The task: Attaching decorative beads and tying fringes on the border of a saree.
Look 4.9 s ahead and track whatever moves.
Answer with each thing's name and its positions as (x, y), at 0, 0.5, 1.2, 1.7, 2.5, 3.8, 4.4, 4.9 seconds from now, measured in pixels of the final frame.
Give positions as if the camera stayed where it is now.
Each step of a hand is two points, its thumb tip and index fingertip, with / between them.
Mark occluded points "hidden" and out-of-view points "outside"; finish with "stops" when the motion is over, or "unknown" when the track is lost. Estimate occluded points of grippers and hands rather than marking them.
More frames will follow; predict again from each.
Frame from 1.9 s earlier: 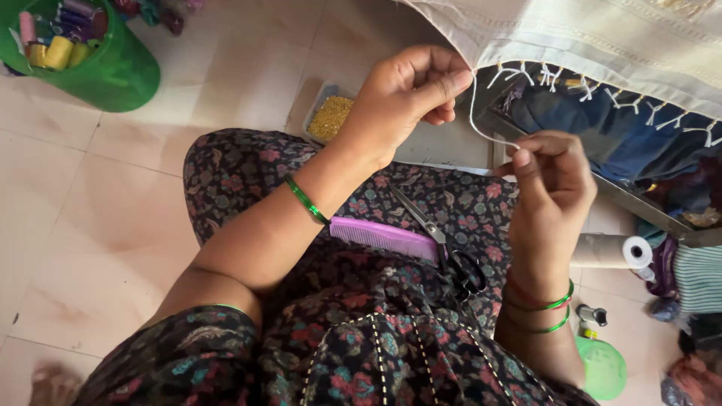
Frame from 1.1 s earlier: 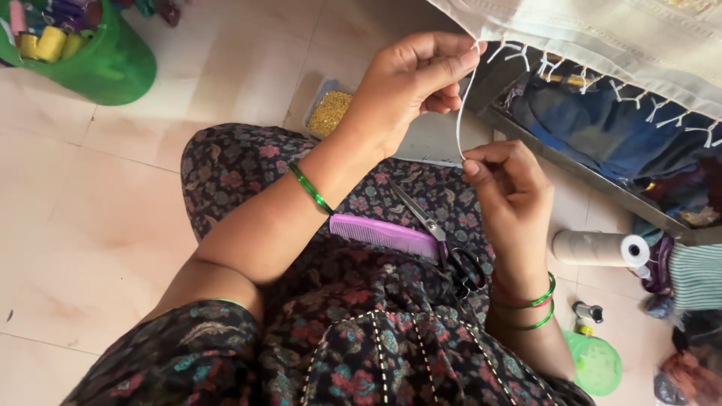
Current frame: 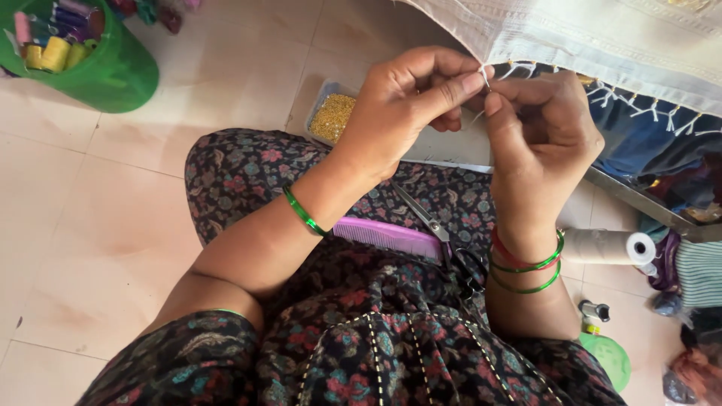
cream embroidered saree: (587, 39) (589, 42) (602, 41) (584, 41) (590, 45) (601, 33) (599, 31) (611, 21)
white thread with needle: (486, 86) (488, 83) (489, 79) (553, 139) (549, 123) (477, 125) (456, 67) (481, 84)
left hand: (470, 79)/(479, 76) (476, 86)/(484, 77) (470, 89)/(481, 75) (466, 83)/(469, 74) (463, 92)/(469, 83) (460, 85)/(466, 86) (446, 81)/(450, 76) (454, 77)/(468, 67)
right hand: (493, 92)/(502, 92) (494, 90)/(502, 89) (496, 86)/(504, 87) outside/(686, 219) (712, 156)/(699, 158) (500, 90)/(500, 86) (474, 74)/(467, 63) (540, 57)/(542, 61)

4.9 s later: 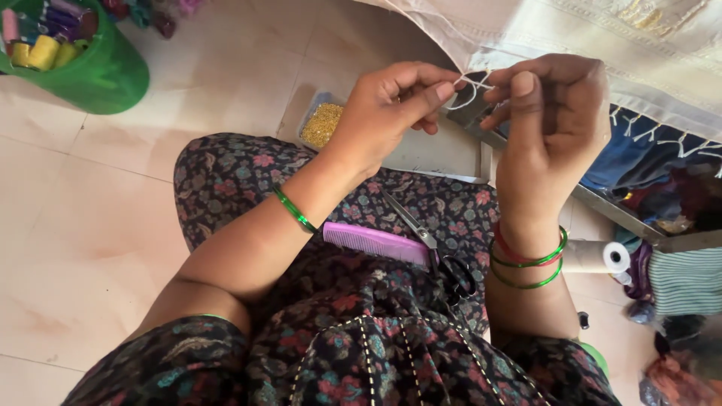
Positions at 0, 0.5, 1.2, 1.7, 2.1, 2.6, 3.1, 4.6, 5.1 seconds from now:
cream embroidered saree: (587, 43) (584, 49) (574, 45) (577, 50) (575, 48) (578, 50) (588, 44) (580, 64) (586, 55)
white thread with needle: (470, 95) (450, 80) (478, 129) (461, 128) (428, 121) (472, 102) (445, 127) (476, 111) (475, 111)
left hand: (445, 88)/(459, 80) (448, 98)/(453, 92) (440, 94)/(450, 74) (437, 71)/(438, 77) (440, 106)/(447, 111) (456, 106)/(467, 104) (456, 120)/(447, 113) (448, 100)/(433, 111) (454, 125)/(445, 127)
right hand: (524, 72)/(526, 76) (459, 88)/(462, 81) (564, 177)/(571, 153) (481, 213)/(480, 207) (488, 143)/(487, 130) (470, 122)/(476, 119) (494, 93)/(500, 59) (507, 120)/(504, 122) (490, 140)/(492, 139)

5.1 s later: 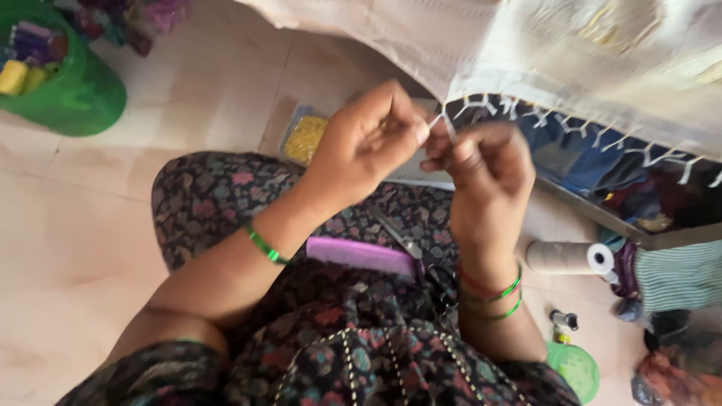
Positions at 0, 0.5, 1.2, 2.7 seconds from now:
cream embroidered saree: (541, 59) (526, 61) (536, 57) (525, 58)
left hand: (423, 131)/(414, 134) (443, 147)/(445, 139) (431, 129)/(422, 132) (416, 109)/(403, 113)
right hand: (460, 143)/(461, 142) (466, 139)/(470, 136) (450, 122)/(444, 105) (473, 122)/(468, 121)

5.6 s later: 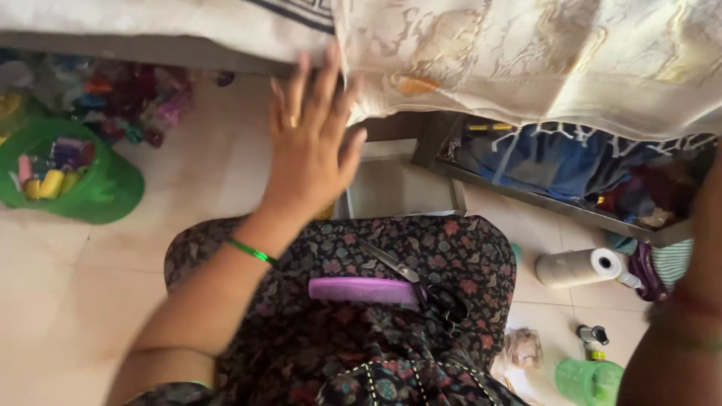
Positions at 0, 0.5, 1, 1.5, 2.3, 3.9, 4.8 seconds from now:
cream embroidered saree: (530, 62) (520, 81) (553, 82) (551, 88) (579, 67) outside (601, 65)
black-handled scissors: (410, 274) (410, 274) (448, 334) (519, 319) (515, 285) (544, 296) (544, 296)
white thread with needle: hidden (469, 153) (478, 161) (473, 175) (461, 169) (504, 281) hidden
left hand: (365, 132)/(359, 81) (416, 197)/(414, 195) (492, 124)/(496, 122) (482, 156)/(481, 157) (467, 170)/(462, 167) outside (454, 312)/(474, 244)
right hand: (719, 156)/(690, 151) (437, 353)/(439, 330) (476, 356)/(484, 354) (470, 324)/(483, 324) (495, 319)/(503, 303) (514, 295)/(509, 286) (456, 288)/(454, 282)

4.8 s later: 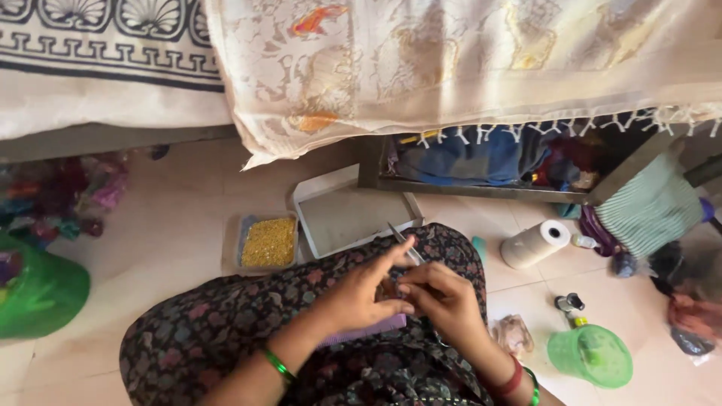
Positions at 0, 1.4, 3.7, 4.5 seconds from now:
cream embroidered saree: (463, 65) (498, 65) (504, 68) (468, 95)
white thread with needle: hidden (433, 255) hidden (397, 271)
left hand: (409, 312)/(412, 244) (415, 25)/(402, 19) (404, 58)/(381, 49) (399, 297)/(397, 255)
right hand: (409, 289)/(406, 284) (441, 268)/(437, 267) (424, 279)/(421, 279) (412, 269)/(410, 264)

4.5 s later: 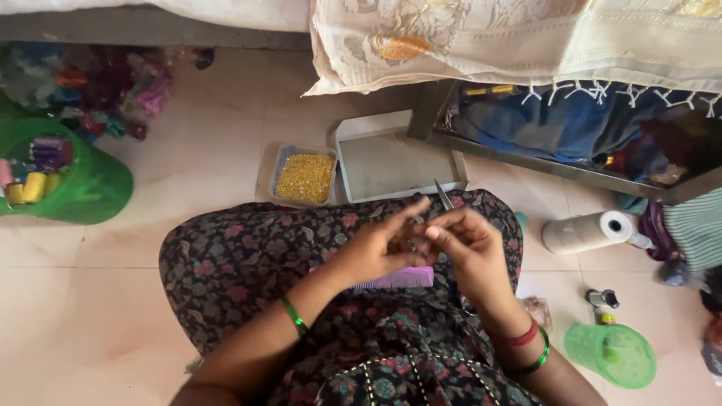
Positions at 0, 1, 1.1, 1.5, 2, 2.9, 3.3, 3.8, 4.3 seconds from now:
white thread with needle: (420, 229) (473, 204) (472, 205) (471, 205) (472, 205) (429, 215) (406, 221) (416, 226) (416, 222)
left hand: (417, 256)/(423, 213) (310, 182)/(303, 184) (310, 180)/(301, 183) (302, 190)/(306, 185) (309, 187)/(302, 187) (369, 201)/(369, 197) (394, 218)/(397, 212) (404, 220)/(408, 217) (413, 228)/(418, 228)
right hand: (436, 230)/(435, 225) (459, 214)/(457, 212) (458, 213)/(457, 212) (459, 213)/(458, 210) (458, 215)/(457, 212) (438, 222)/(434, 215) (412, 231)/(411, 222) (421, 235)/(421, 231) (420, 240)/(419, 217)

